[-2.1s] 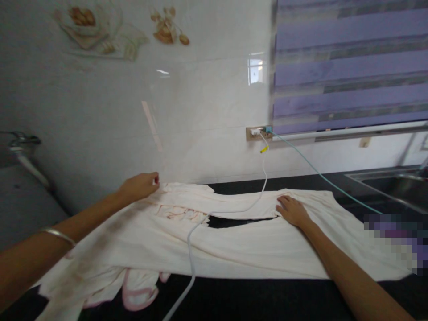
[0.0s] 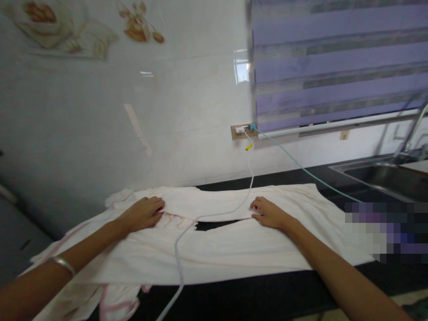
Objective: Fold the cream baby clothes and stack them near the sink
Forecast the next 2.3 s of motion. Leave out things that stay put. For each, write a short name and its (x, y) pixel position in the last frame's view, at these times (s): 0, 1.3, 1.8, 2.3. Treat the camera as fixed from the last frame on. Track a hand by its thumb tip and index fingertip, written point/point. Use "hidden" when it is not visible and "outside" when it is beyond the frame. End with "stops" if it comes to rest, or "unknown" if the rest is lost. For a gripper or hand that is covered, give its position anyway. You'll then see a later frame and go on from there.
cream pants with pink cuffs: (224, 245) (221, 236) stops
left hand: (163, 213)/(160, 215) (205, 239)/(206, 236) (221, 254)/(221, 250) (219, 251)/(219, 238)
right hand: (255, 216)/(251, 211) (306, 199)/(303, 196) (341, 211)/(349, 204) (298, 216)/(301, 207)

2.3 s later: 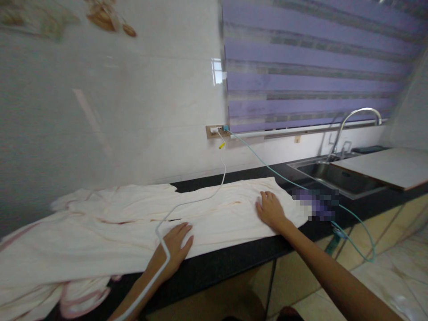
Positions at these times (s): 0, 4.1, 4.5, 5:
cream pants with pink cuffs: (191, 225) (189, 234) (187, 236) (184, 241)
left hand: (191, 239)/(192, 228) (13, 218)/(6, 226) outside unknown
right hand: (259, 203)/(262, 197) (285, 185)/(282, 187) (296, 196)/(297, 196) unknown

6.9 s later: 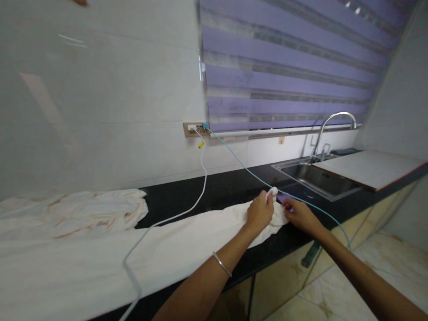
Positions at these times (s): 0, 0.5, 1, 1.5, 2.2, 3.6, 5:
cream pants with pink cuffs: (157, 256) (157, 256) (156, 258) (135, 265) (154, 260) (150, 257) (157, 255)
left hand: (272, 197)/(271, 201) (287, 227)/(284, 219) (254, 230)/(254, 216) (190, 241)/(191, 224) (111, 257)/(111, 237) unknown
right hand: (288, 212)/(282, 208) (288, 208)/(285, 209) (259, 210)/(254, 205) (245, 218)/(248, 206) (247, 218)/(250, 206) (249, 218)/(250, 206) (286, 218)/(297, 207)

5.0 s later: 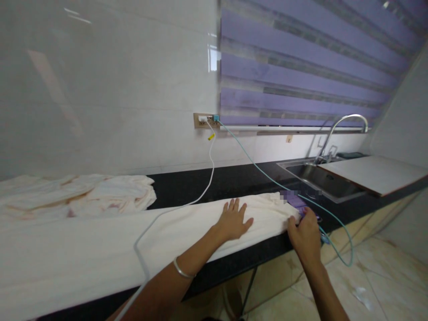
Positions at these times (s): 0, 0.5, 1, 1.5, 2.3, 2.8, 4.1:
cream pants with pink cuffs: (164, 241) (162, 245) (157, 245) (153, 243) (153, 248) (99, 257) (105, 258)
left hand: (253, 221)/(245, 205) (256, 225)/(253, 210) (258, 224)/(259, 215) (244, 195)/(252, 202) (243, 196)/(244, 198) (210, 210)/(214, 210) (209, 231)/(206, 218)
right hand: (291, 215)/(302, 206) (285, 216)/(295, 216) (277, 210)/(278, 208) (247, 232)/(240, 216) (274, 211)/(271, 209) (265, 212)/(267, 212) (260, 215)/(266, 213)

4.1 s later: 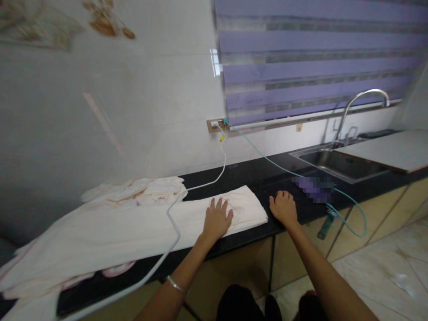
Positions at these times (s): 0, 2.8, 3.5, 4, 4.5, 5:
cream pants with pink cuffs: (164, 228) (202, 223) (208, 219) (197, 219) (205, 224) (207, 225)
left hand: (230, 211)/(227, 202) (257, 219)/(254, 200) (253, 208)/(256, 200) (228, 179)/(240, 190) (228, 187)/(229, 188) (223, 186)/(222, 182)
right hand: (272, 198)/(277, 196) (283, 182)/(287, 185) (272, 161)/(278, 163) (236, 174)/(241, 174) (228, 211)/(230, 199) (224, 230)/(219, 225)

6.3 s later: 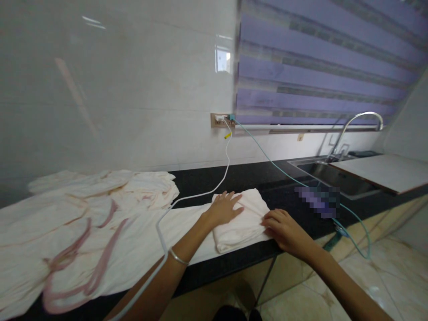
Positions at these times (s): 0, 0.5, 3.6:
cream pants with pink cuffs: (204, 236) (207, 235) (266, 217)
left hand: (246, 209)/(244, 197) (237, 202)/(232, 195) (253, 223)/(258, 219)

